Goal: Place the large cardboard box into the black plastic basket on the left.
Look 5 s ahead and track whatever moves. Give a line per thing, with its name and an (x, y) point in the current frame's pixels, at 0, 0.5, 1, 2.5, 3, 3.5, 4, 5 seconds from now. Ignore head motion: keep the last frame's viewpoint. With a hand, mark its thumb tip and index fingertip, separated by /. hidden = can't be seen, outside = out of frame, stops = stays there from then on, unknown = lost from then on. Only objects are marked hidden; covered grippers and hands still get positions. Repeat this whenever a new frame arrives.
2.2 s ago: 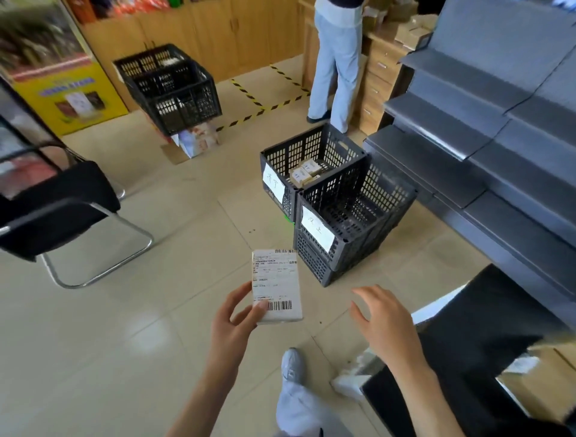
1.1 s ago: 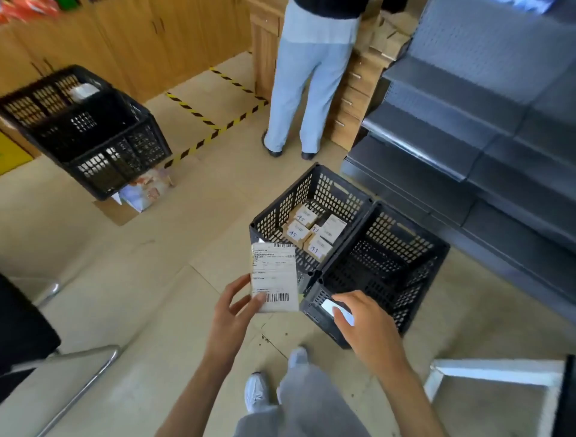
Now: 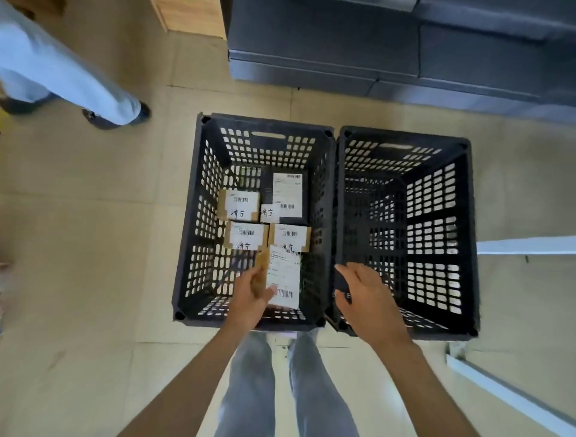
small cardboard box with white shipping label: (280, 277) (292, 272) (292, 273) (296, 279) (296, 279) (296, 279) hidden hidden
left hand: (277, 290)/(267, 270) (289, 287)/(279, 264) (281, 287)/(281, 258) (287, 327)/(288, 292) (485, 404)/(492, 359) outside outside outside
right hand: (338, 289)/(339, 265) (325, 291)/(348, 257) (317, 298)/(349, 258) (426, 348)/(430, 301) outside outside unknown

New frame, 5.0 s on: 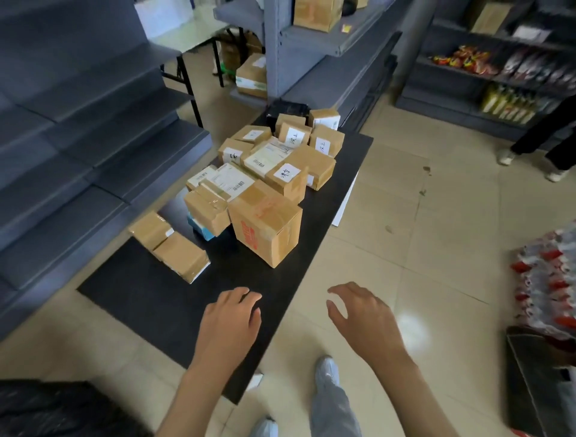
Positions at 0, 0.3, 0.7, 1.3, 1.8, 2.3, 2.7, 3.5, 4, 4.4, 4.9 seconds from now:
taped cardboard box with white shipping label: (208, 210) (208, 210) (208, 210) (208, 210) (199, 203) (201, 177) (212, 169) (218, 169) (217, 175) (217, 182) (217, 193)
left hand: (257, 303)/(259, 286) (263, 257)/(260, 245) (245, 211)/(233, 205) (218, 195)/(202, 197) (213, 199)/(198, 199) (204, 172)/(178, 166) (215, 180)/(193, 170) (234, 159)/(190, 172) (233, 156)/(190, 173) (232, 175)/(197, 179) (227, 191)/(195, 188)
right hand: (330, 300)/(330, 291) (324, 238)/(320, 233) (288, 195)/(285, 195) (264, 175)/(261, 176) (248, 163)/(242, 165) (225, 160)/(214, 159) (228, 153)/(216, 142) (235, 173)/(220, 138) (239, 174)/(223, 143) (238, 176)/(223, 154) (237, 187)/(220, 166)

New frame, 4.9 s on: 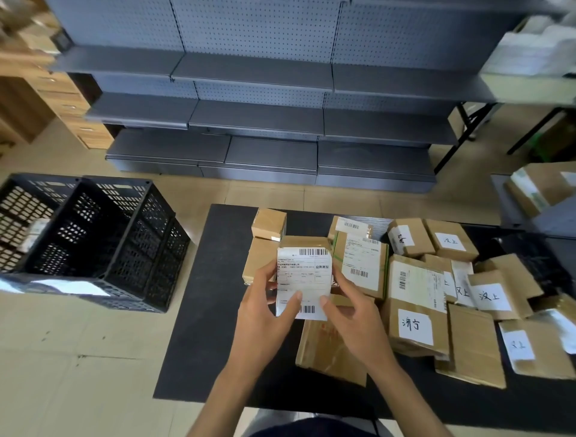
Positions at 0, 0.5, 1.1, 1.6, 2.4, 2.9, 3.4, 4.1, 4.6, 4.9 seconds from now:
taped cardboard box with white shipping label: (303, 278) (306, 299) (383, 314) (311, 353) outside outside outside outside outside outside
left hand: (301, 294)/(280, 261) (289, 297)/(281, 274) (367, 333)/(351, 290) (301, 383)/(282, 350) outside outside outside outside outside outside
right hand: (320, 298)/(330, 265) (320, 316)/(332, 285) (401, 330)/(408, 299) (358, 352)/(348, 329) outside outside outside outside outside outside

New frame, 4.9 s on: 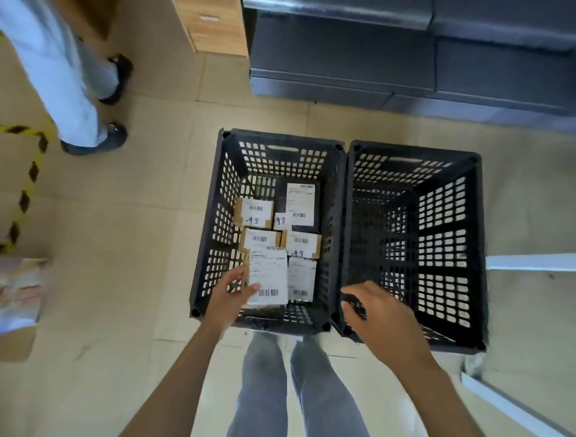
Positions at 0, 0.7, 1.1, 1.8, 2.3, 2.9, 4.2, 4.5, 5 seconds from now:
left hand: (259, 288)/(250, 271) (270, 279)/(261, 263) (263, 285)/(259, 267) (277, 288)/(252, 264) (285, 290)/(253, 265) (285, 286)/(250, 264) (274, 294)/(270, 264) (266, 290)/(266, 265) (241, 318)/(246, 282)
right hand: (344, 302)/(342, 291) (328, 289)/(342, 263) (322, 295)/(339, 260) (324, 300)/(341, 263) (324, 303)/(339, 264) (325, 303)/(336, 267) (329, 305)/(336, 268) (333, 304)/(336, 267) (359, 326)/(359, 285)

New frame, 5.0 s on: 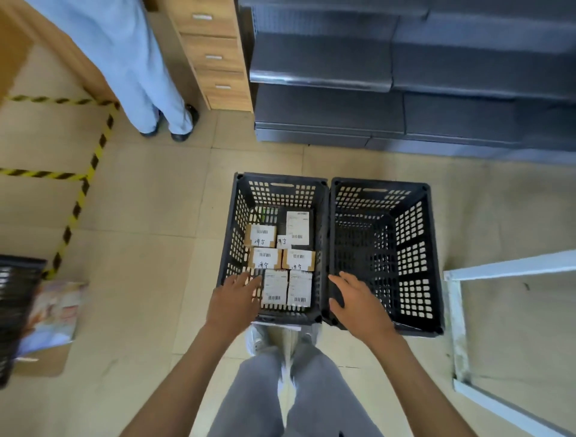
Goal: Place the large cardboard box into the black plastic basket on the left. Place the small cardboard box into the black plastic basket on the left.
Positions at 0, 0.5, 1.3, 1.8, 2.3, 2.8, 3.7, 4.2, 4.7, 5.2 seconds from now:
left hand: (256, 298)/(258, 276) (259, 295)/(267, 272) outside outside outside outside outside outside outside outside
right hand: (332, 298)/(332, 273) (361, 341)/(371, 313) outside outside outside outside outside outside outside outside

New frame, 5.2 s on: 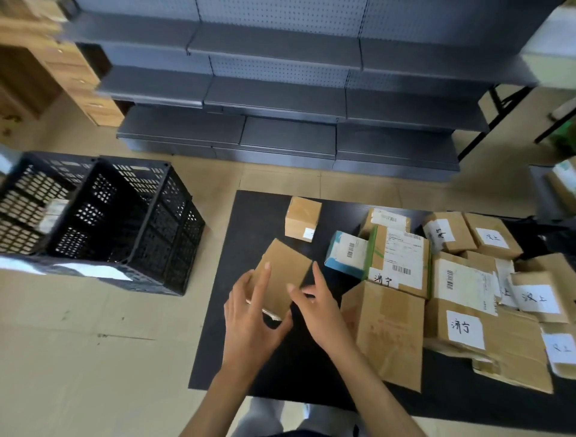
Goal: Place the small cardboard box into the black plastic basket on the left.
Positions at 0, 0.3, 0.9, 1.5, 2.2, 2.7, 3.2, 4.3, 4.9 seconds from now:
small brown box with handwritten tag and shipping label: (280, 278) (262, 282) (255, 286) (262, 297) (244, 294) (239, 293) (244, 292) (272, 291) (308, 297)
left hand: (290, 315)/(263, 265) (268, 336)/(239, 285) (242, 314)/(227, 276) (238, 324)/(233, 286) (239, 322)/(207, 285) (244, 321)/(206, 283) (235, 323)/(214, 293) (249, 316)/(245, 291) (298, 328)/(287, 301)
right hand: (288, 283)/(316, 258) (245, 294)/(295, 259) (245, 303)/(284, 266) (272, 290)/(278, 280) (264, 306)/(280, 280) (243, 321)/(258, 288) (255, 315)/(259, 303) (290, 316)/(297, 284) (351, 311)/(350, 287)

